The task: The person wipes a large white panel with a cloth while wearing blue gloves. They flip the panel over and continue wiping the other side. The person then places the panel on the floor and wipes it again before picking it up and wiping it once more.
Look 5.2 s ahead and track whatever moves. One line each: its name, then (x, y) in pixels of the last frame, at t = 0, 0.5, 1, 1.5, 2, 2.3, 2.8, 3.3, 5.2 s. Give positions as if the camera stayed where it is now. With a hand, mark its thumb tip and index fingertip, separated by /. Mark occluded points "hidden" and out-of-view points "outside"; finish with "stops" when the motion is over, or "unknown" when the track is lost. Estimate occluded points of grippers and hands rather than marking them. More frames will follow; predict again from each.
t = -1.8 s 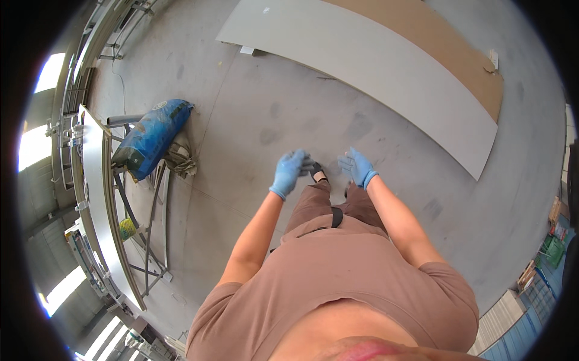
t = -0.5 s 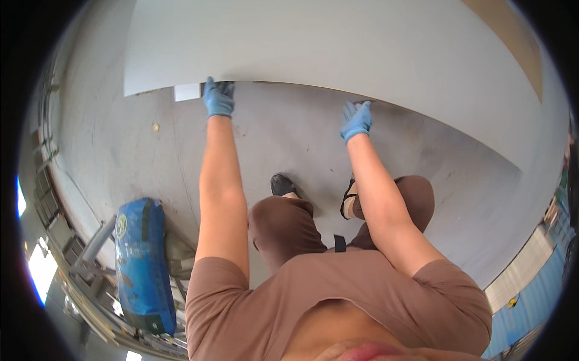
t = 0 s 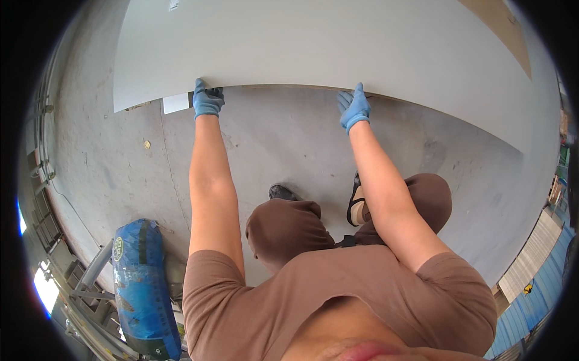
long white panel with a small sticker: (326, 41) (323, 41) (326, 38) (317, 33) (316, 28) (311, 28) (315, 28) (311, 34) (321, 43)
left hand: (198, 78)/(203, 79) (200, 78)/(204, 77) (202, 78)/(206, 77) (200, 72)/(208, 73) (201, 69)/(205, 72) (199, 76)/(204, 77) (193, 89)/(205, 86) (196, 88)/(216, 84) (212, 74)/(221, 68)

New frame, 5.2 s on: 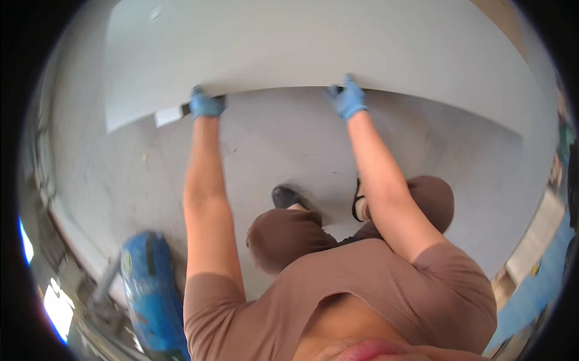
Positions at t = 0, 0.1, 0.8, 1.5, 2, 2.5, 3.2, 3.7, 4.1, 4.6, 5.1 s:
long white panel with a small sticker: (312, 38) (310, 37) (335, 15) (340, 17) (323, 31) (179, 48) stops
left hand: (201, 82)/(210, 74) (200, 83)/(210, 74) (191, 83)/(201, 79) (193, 85)/(199, 81) (212, 126)/(219, 116) (207, 115)/(225, 105) (399, 208)/(375, 219) unknown
right hand: (352, 75)/(345, 76) (351, 75)/(346, 77) (339, 74)/(334, 76) (340, 77)/(338, 77) (371, 87)/(360, 86) (282, 95)/(275, 107) (346, 98)/(325, 107) outside/(227, 351) outside outside unknown

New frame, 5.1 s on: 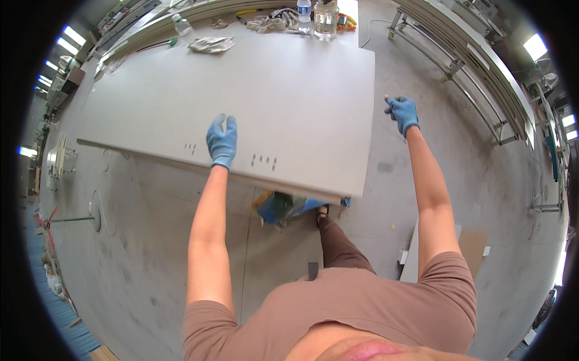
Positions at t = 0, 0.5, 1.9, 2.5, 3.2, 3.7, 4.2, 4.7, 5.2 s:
off-white wiping cloth: (212, 44) (212, 44) (212, 44) (218, 53) (216, 68) (171, 139) (251, 117) (365, 154) (343, 139)
left hand: (231, 120)/(221, 120) (240, 117)/(217, 112) (246, 118)/(222, 114) (254, 113)/(234, 108) (174, 142)/(172, 133) (148, 130)/(153, 120) (163, 130)/(169, 121) (185, 132)/(180, 125) (192, 132)/(180, 124)
right hand: (384, 96)/(388, 106) (354, 25)/(361, 28) (317, 43)/(321, 44) (222, 59)/(223, 48) (216, 75)/(215, 64) (177, 160)/(168, 151) (243, 143)/(249, 129) (347, 170)/(365, 160) (333, 160)/(346, 148)

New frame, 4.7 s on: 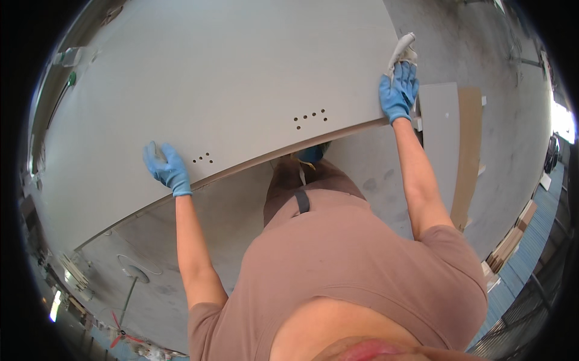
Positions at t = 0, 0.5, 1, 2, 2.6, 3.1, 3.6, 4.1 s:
off-white wiping cloth: (403, 61) (372, 50) (304, 50) (268, 33) (290, 33) (378, 78) (358, 72) (327, 70)
clear plastic bottle with green label: (72, 57) (72, 57) (72, 57) (73, 50) (148, 76) (262, 121) (298, 129) (264, 123)
left hand: (166, 142)/(153, 140) (171, 135)/(151, 138) (144, 101)/(115, 112) (83, 37)/(67, 55) (151, 62)/(175, 59) (269, 97)/(279, 112) (299, 111)/(299, 118) (268, 108)/(276, 119)
right hand: (379, 78)/(393, 63) (361, 73)/(369, 55) (293, 82)/(306, 59) (265, 69)/(273, 50) (300, 57)/(306, 47) (384, 99)/(382, 90) (362, 96)/(367, 83) (329, 99)/(345, 84)

